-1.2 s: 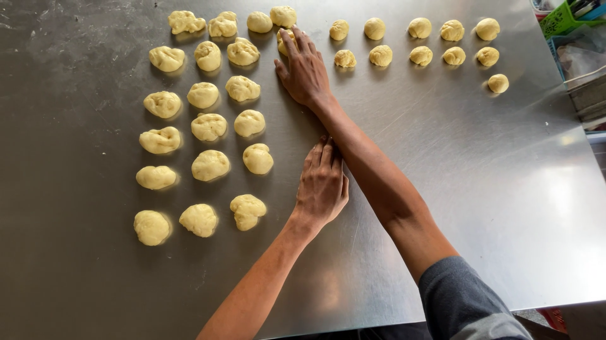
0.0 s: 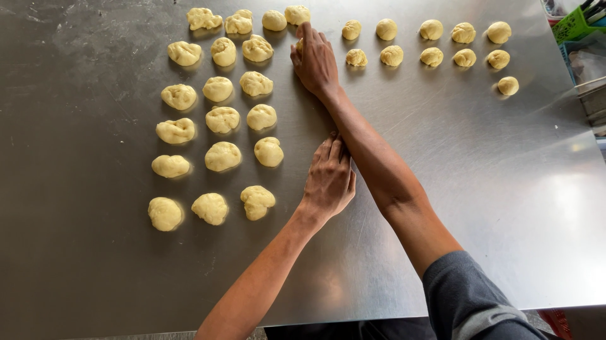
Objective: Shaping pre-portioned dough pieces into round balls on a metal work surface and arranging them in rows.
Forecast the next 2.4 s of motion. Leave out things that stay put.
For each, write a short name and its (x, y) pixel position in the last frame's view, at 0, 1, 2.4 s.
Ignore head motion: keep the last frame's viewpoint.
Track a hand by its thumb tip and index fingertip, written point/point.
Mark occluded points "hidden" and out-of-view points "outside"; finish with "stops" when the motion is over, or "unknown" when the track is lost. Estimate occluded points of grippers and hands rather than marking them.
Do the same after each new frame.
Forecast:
left hand: (348, 168)/(347, 143) (344, 173)/(345, 179) (342, 160)/(352, 163)
right hand: (293, 47)/(299, 37) (300, 69)/(296, 66) (388, 211)/(377, 208)

